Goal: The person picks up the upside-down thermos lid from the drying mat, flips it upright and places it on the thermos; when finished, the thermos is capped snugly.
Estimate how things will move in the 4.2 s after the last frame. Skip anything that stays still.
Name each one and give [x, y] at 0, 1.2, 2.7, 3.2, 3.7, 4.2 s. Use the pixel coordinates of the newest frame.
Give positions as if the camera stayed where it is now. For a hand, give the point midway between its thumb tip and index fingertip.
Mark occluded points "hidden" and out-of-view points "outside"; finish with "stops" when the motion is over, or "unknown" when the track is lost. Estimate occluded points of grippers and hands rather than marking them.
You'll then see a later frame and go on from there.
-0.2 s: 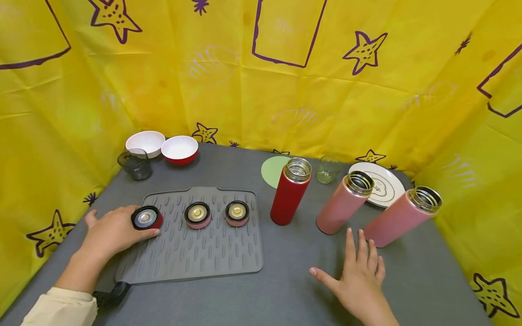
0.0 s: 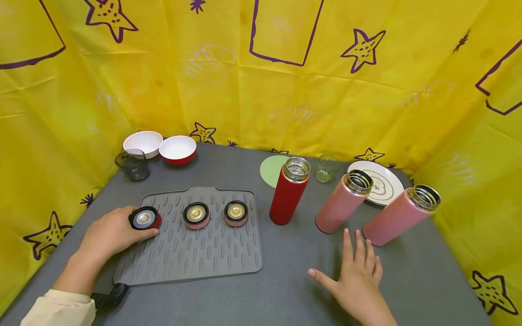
red thermos lid: [145, 219] [200, 232] [252, 249] [261, 228] [251, 238] [251, 241]
left hand: [142, 223] [201, 236] [257, 256] [248, 231] [255, 245] [252, 246]
right hand: [327, 251] [288, 253] [254, 256] [265, 236] stops

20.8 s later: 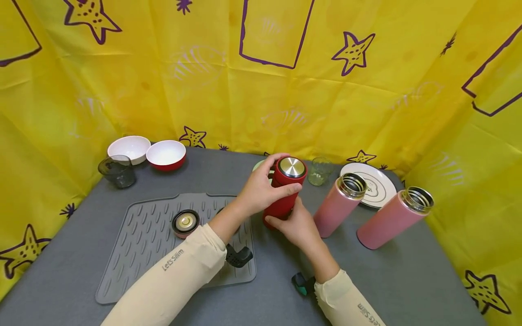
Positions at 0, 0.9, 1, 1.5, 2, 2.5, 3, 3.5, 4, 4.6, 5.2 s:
pink thermos lid: [186, 223] [186, 223] [186, 223] [188, 221] [203, 223] [253, 260] [264, 263] [261, 254] [260, 250] [257, 245] [256, 245]
left hand: [293, 170] [216, 198] [206, 204] [188, 225] [204, 225] [254, 264] [270, 268] [256, 253] [263, 254] [260, 251] [258, 252]
right hand: [273, 208] [286, 233] [286, 237] [285, 246] [278, 249] [256, 263] [259, 264] [260, 255] [258, 255] [326, 226] [325, 216]

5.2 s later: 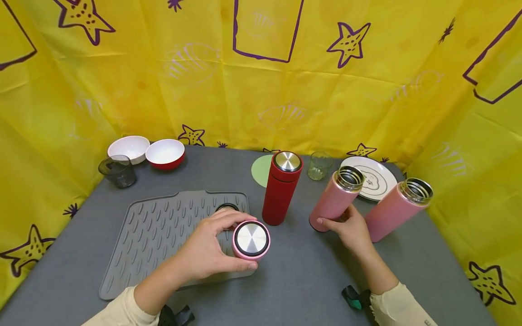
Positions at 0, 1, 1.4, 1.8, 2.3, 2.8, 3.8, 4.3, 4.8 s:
pink thermos lid: [251, 240] [252, 222] [278, 201] [301, 203] [304, 209] stops
pink thermos bottle: [335, 199] [316, 222] [298, 235] [292, 243] stops
left hand: [254, 247] [256, 227] [280, 207] [304, 208] [308, 212] stops
right hand: [324, 211] [302, 242] [283, 254] [280, 256] stops

